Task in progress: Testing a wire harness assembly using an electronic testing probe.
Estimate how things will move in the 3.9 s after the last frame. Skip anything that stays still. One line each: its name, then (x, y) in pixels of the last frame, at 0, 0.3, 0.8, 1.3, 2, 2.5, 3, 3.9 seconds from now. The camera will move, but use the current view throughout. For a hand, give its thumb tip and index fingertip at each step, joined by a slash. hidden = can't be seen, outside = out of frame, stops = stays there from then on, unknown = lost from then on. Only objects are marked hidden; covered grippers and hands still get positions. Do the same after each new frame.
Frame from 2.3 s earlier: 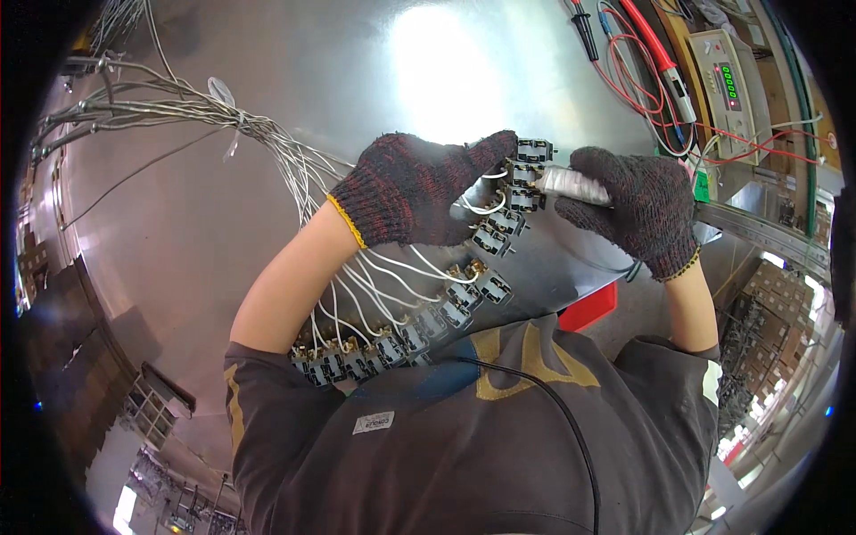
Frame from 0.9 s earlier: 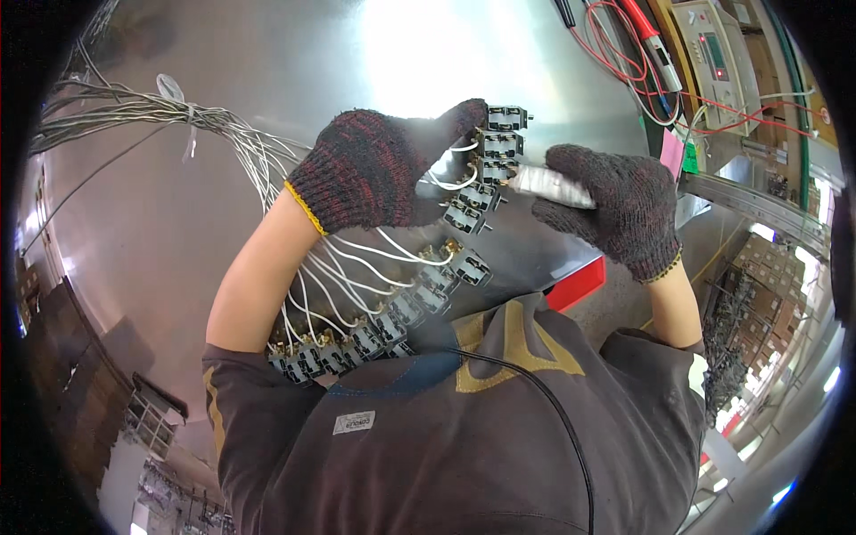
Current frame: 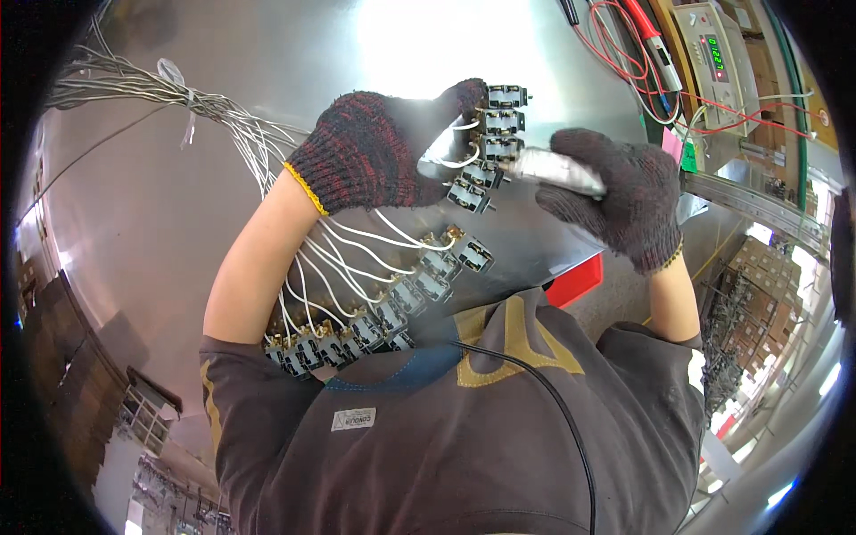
wire harness bundle with switches: (261, 150) (258, 148) (258, 148) (259, 150) (247, 146) (249, 146) (233, 137) (259, 162)
white tape-wrapped test probe: (556, 170) (526, 174) (523, 182) (509, 186) (504, 191) (494, 189) (536, 281) (513, 237)
left hand: (433, 191)/(466, 85) (450, 179)/(475, 84) (444, 176)/(472, 82) (422, 185)/(468, 78) (437, 168)/(458, 62) (433, 174)/(435, 84) (419, 166)/(435, 53) (376, 264)/(435, 208)
right hand: (538, 193)/(556, 141) (516, 198)/(539, 152) (509, 199)/(526, 154) (517, 206)/(505, 154) (512, 217)/(518, 160) (486, 218)/(490, 154) (511, 312)/(534, 254) (504, 259)/(517, 208)

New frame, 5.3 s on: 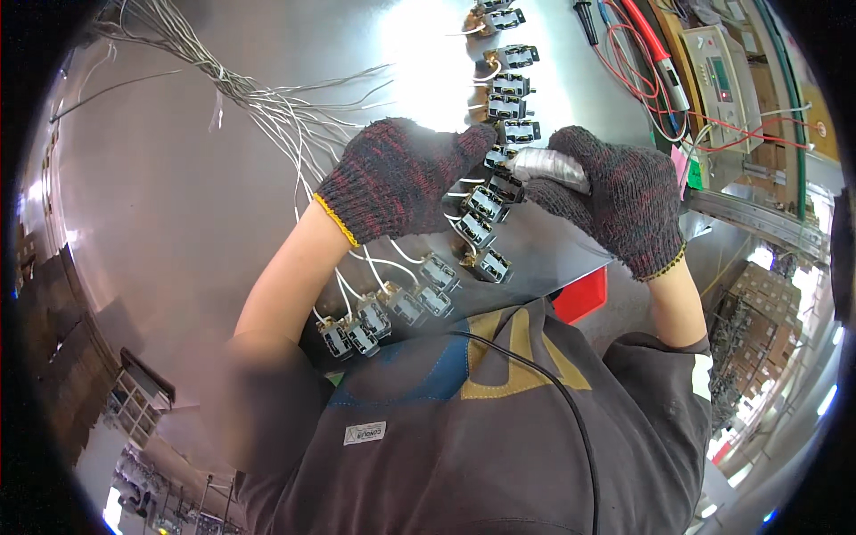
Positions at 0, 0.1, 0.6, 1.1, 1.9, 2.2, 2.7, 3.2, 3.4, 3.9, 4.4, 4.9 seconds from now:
white tape-wrapped test probe: (548, 167) (548, 166) (566, 188) (552, 187) (560, 164) (552, 161) (547, 162) (545, 191) (543, 189) (571, 199) (577, 219) (578, 215)
left hand: (449, 213)/(469, 138) (452, 212)/(470, 137) (447, 210)/(467, 134) (452, 199)/(480, 130) (469, 171)/(481, 100) (463, 173)/(487, 100) (456, 176)/(476, 89) (467, 172)/(482, 98) (468, 170)/(475, 107) (477, 174)/(480, 102) stops
right hand: (535, 190)/(557, 142) (537, 191)/(557, 142) (545, 208)/(569, 166) (542, 209)/(557, 163) (543, 186)/(565, 146) (541, 184)/(556, 138) (542, 187)/(553, 140) (529, 212)/(556, 173) (526, 209)/(553, 167) (554, 224)/(575, 181) (557, 242)/(582, 195) (562, 238)/(584, 194)

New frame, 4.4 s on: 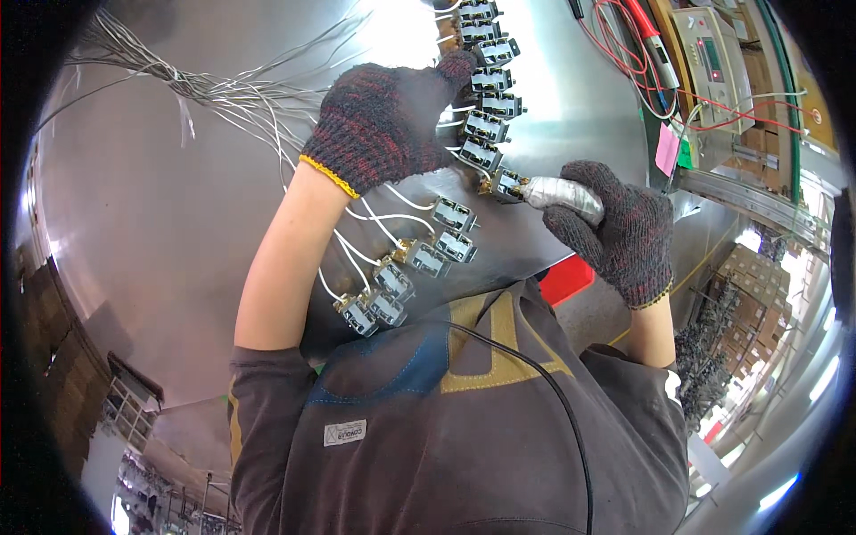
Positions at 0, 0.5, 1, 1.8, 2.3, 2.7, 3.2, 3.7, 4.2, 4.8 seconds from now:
wire harness bundle with switches: (257, 107) (258, 106) (259, 105) (256, 107) (255, 106) (265, 105) (257, 103) (251, 111) (268, 114) (303, 118)
white tape-wrapped test probe: (563, 195) (565, 191) (557, 197) (563, 193) (558, 195) (549, 201) (563, 195) (502, 221) (489, 225) (548, 185)
left hand: (452, 154)/(456, 71) (450, 152)/(455, 72) (434, 155)/(452, 61) (453, 155)/(454, 70) (441, 149)/(450, 72) (446, 155)/(452, 69) (458, 148)/(464, 68) (320, 229)/(366, 136) (373, 267)/(408, 210) (448, 236)/(480, 170)
right hand: (543, 219)/(568, 170) (547, 216)/(570, 170) (544, 222)/(562, 174) (549, 220)/(564, 170) (545, 217)/(556, 167) (539, 225)/(552, 172) (548, 217)/(568, 164) (487, 248)/(514, 204) (488, 248)/(491, 199) (561, 196)/(549, 155)

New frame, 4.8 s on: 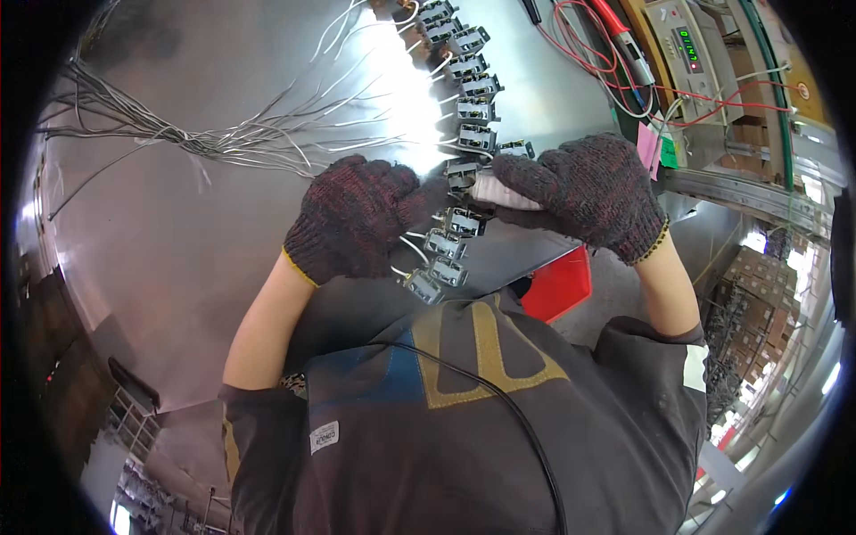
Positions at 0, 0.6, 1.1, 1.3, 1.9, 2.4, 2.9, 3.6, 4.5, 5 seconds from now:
wire harness bundle with switches: (267, 144) (265, 145) (269, 151) (272, 153) (268, 153) (272, 153) (268, 153) (282, 162) (277, 172) (277, 172)
white tape-wrapped test probe: (504, 193) (532, 200) (523, 212) (532, 201) (517, 217) (519, 239) (496, 241) (489, 241) (533, 250) (517, 252)
left hand: (411, 250)/(437, 183) (414, 247)/(440, 176) (398, 243)/(437, 174) (411, 247)/(437, 167) (412, 253)/(438, 165) (410, 247)/(436, 163) (413, 241)/(442, 158) (425, 247)/(436, 167) stops
right hand: (521, 203)/(502, 162) (515, 221)/(535, 178) (524, 233)/(528, 182) (528, 223)/(543, 176) (512, 242)/(524, 192) (510, 265)/(529, 219) (496, 267)/(512, 220) (499, 248)/(506, 224) (524, 272)/(536, 233) (515, 275)/(519, 225)

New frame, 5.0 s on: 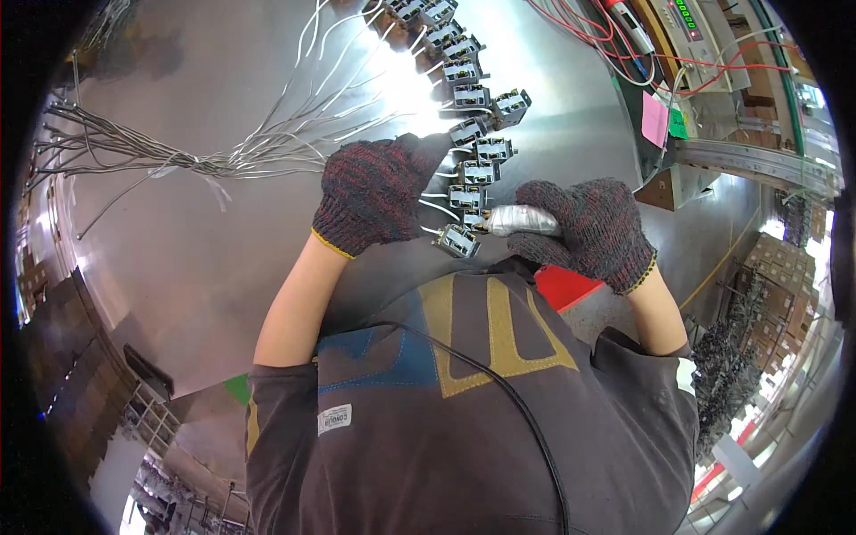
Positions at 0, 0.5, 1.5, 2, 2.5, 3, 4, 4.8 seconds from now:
wire harness bundle with switches: (281, 151) (281, 152) (294, 146) (290, 144) (325, 144) (329, 126) (317, 116) (291, 124)
white tape-wrapped test probe: (522, 221) (518, 224) (498, 248) (491, 228) (544, 75) (568, 43) stops
red alligator clip test lead: outside outside outside outside outside outside outside (200, 63)
left hand: (432, 222)/(431, 138) (432, 222)/(433, 138) (429, 213)/(435, 142) (444, 202)/(447, 135) (362, 218)/(330, 181) (241, 117)/(233, 110) (272, 37)/(252, 16) (236, 23)/outside
right hand: (520, 243)/(522, 191) (522, 250)/(521, 198) (494, 272)/(510, 232) (488, 260)/(508, 221) (547, 95)/(565, 75) outside outside (223, 80)/(193, 35)

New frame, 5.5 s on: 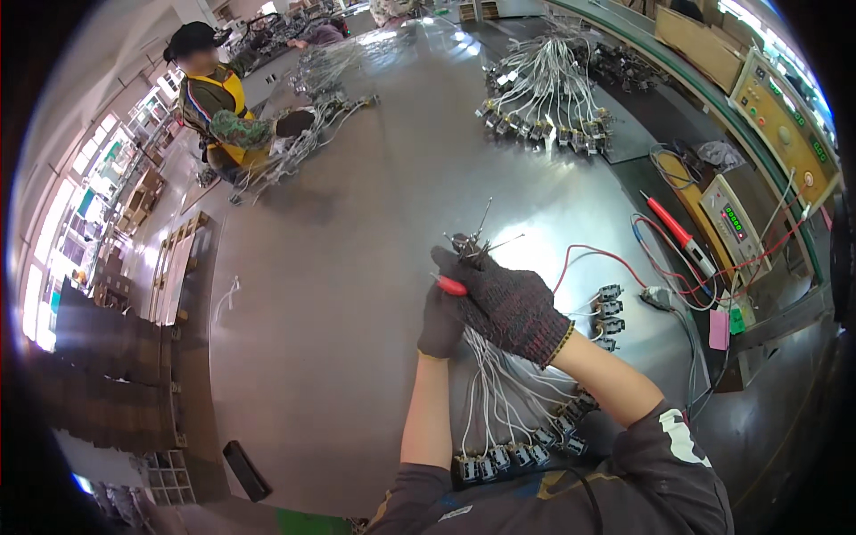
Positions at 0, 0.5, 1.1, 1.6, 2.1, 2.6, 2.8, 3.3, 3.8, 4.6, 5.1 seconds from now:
wire harness bundle with switches: (492, 358) (489, 347) (490, 350) (490, 350) (495, 355) (498, 349) (500, 350) (497, 353) (504, 369) (506, 371) (496, 365)
red alligator clip test lead: (451, 286) (510, 279) (506, 232) (532, 288) (469, 264) (487, 292) (478, 278) (485, 254) (491, 251) (497, 247) (491, 265)
left hand: (456, 277)/(469, 261) (447, 265)/(473, 259) (475, 265)/(470, 279) (460, 264)/(477, 276) (461, 272)/(471, 255) (464, 263)/(485, 264) (457, 264)/(487, 258) (485, 266)/(483, 246) (496, 260)/(482, 246) (496, 257)/(489, 252) (490, 272)/(495, 257)
right hand: (453, 301)/(446, 253) (492, 293)/(482, 265) (493, 239)/(500, 228) (497, 278)/(500, 268) (458, 272)/(485, 259) (466, 279)/(479, 258) (466, 279)/(483, 251) (468, 263)/(483, 245) (485, 266)/(514, 253) (479, 254)/(502, 230) (476, 270)/(495, 253)

